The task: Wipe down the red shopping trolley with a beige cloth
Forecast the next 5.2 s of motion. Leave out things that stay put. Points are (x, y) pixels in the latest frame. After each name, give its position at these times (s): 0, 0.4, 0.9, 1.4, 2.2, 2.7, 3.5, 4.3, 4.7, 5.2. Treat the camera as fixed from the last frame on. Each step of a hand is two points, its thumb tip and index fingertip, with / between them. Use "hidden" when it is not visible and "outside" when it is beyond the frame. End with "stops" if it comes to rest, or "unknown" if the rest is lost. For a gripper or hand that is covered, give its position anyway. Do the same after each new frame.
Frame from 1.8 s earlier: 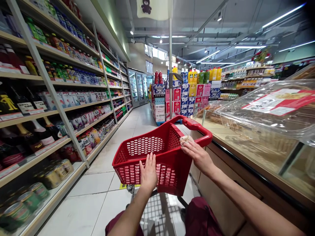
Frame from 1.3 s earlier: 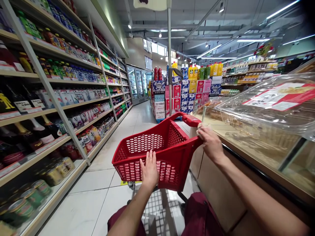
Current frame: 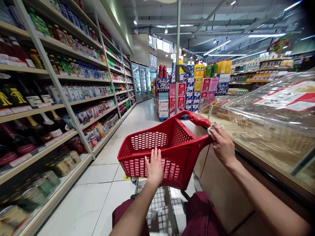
beige cloth: (213, 129) (201, 134) (195, 158) (188, 163) (175, 165) (158, 153) (127, 163) (130, 174) (132, 158) (138, 164)
left hand: (155, 168)/(159, 151) (154, 168)/(159, 151) (155, 169)/(158, 151) (150, 169)/(150, 152) (145, 169)/(146, 153) (134, 172)/(134, 156) (116, 173)/(121, 159) (115, 175)/(120, 160) (117, 176)/(122, 161) (118, 175)/(123, 160)
right hand: (207, 142)/(200, 135) (204, 151)/(196, 143) (204, 163)/(194, 158) (196, 168)/(184, 164) (177, 171)/(169, 166) (161, 170)/(153, 165) (130, 176)/(121, 175) (131, 182)/(126, 182) (133, 166)/(128, 163) (140, 174)/(137, 174)

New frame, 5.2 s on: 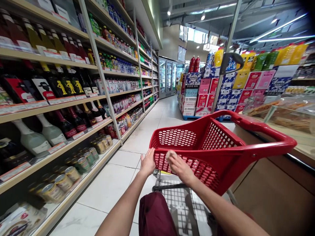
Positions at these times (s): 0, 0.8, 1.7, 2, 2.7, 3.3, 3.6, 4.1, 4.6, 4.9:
beige cloth: (170, 156) (195, 150) (224, 168) (242, 156) (289, 134) (243, 137) (236, 138) (271, 132) (241, 139) (254, 136)
left hand: (151, 162)/(155, 149) (173, 163)/(174, 147) (188, 166)/(191, 148) stops
right hand: (173, 167)/(169, 165) (198, 165)/(192, 159) (228, 174)/(219, 166) (245, 174)/(235, 164) (282, 144)/(267, 133) (259, 144)/(243, 137) (260, 145)/(245, 137) (265, 147)/(252, 135) (261, 149)/(247, 138) (260, 148)/(249, 136)

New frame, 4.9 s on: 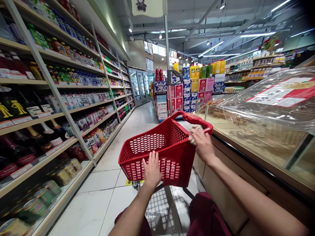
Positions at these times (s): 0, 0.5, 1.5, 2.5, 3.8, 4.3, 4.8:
beige cloth: (194, 133) (183, 139) (190, 136) (180, 140) (182, 137) (173, 142) (179, 137)
left hand: (155, 172)/(157, 153) (155, 171)/(157, 153) (158, 170)/(158, 153) (161, 169)/(160, 152) (158, 165)/(158, 150) (158, 164)/(158, 149) (159, 159)/(159, 148)
right hand: (198, 141)/(191, 134) (193, 145)/(183, 139) (198, 142)/(189, 134) (192, 145)/(184, 138) (186, 142)/(179, 136) (180, 145)/(172, 139) (181, 143)/(174, 136)

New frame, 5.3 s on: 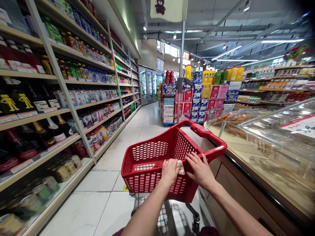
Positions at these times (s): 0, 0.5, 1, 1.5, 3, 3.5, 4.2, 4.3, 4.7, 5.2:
beige cloth: (181, 167) (161, 166) (162, 168) (159, 168) (129, 171) (155, 169) (158, 169) (159, 168) (168, 166) (154, 165)
left hand: (177, 166)/(179, 162) (158, 169)/(160, 161) (157, 174)/(159, 166) (152, 173)/(158, 166) (130, 178)/(135, 169) (144, 177)/(150, 168) (150, 177)/(156, 167) (150, 177)/(156, 167) (157, 174)/(163, 164) (155, 172)/(160, 162)
right hand: (190, 169)/(185, 158) (185, 170)/(181, 162) (184, 171)/(181, 162) (186, 174)/(181, 163) (189, 175)/(184, 164) (188, 175)/(183, 163) (184, 174)/(180, 164) (186, 173)/(182, 163) (190, 170)/(185, 160) (199, 159)/(198, 152)

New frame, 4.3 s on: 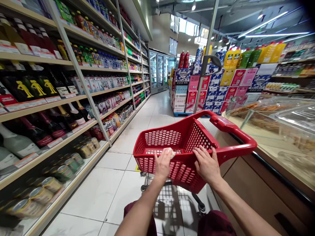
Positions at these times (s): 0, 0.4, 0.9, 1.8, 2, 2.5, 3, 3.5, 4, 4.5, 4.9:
red shopping trolley: (183, 151) (182, 150) (177, 148) (177, 148) (179, 148) (181, 149) (181, 147) (182, 144) (182, 143) (185, 140) (187, 141)
beige cloth: (170, 153) (179, 152) (166, 150) (211, 144) (187, 146) (184, 152) (166, 150) (151, 154) (165, 169) (169, 157) (182, 162)
left hand: (161, 160)/(167, 151) (169, 158)/(175, 149) (166, 156)/(172, 147) (206, 149)/(212, 144) (188, 150)/(194, 146) (174, 158)/(181, 149) (159, 158)/(167, 151) (149, 160)/(153, 152) (164, 173)/(170, 167) (168, 162)/(172, 157) (176, 165)/(181, 159)
right hand: (199, 159)/(194, 150) (203, 156)/(199, 147) (215, 146)/(214, 140) (237, 146)/(240, 132) (223, 148)/(224, 135) (204, 154)/(200, 145) (197, 154)/(192, 147) (191, 154)/(191, 143) (188, 160)/(187, 152) (189, 165)/(188, 162) (201, 167)/(199, 161)

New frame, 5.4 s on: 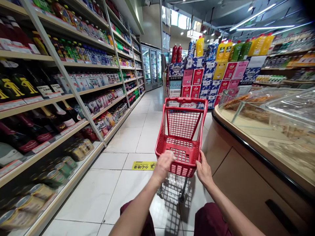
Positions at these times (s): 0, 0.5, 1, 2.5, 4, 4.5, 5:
beige cloth: (170, 155) (159, 152) (175, 156) (178, 158) (187, 162) (176, 163) (181, 162)
right hand: (197, 160)/(199, 150) (197, 161)/(199, 150) (197, 161)/(199, 150) (190, 164)/(189, 153) (190, 160)/(185, 156) (183, 169)/(174, 164) (186, 174)/(178, 169)

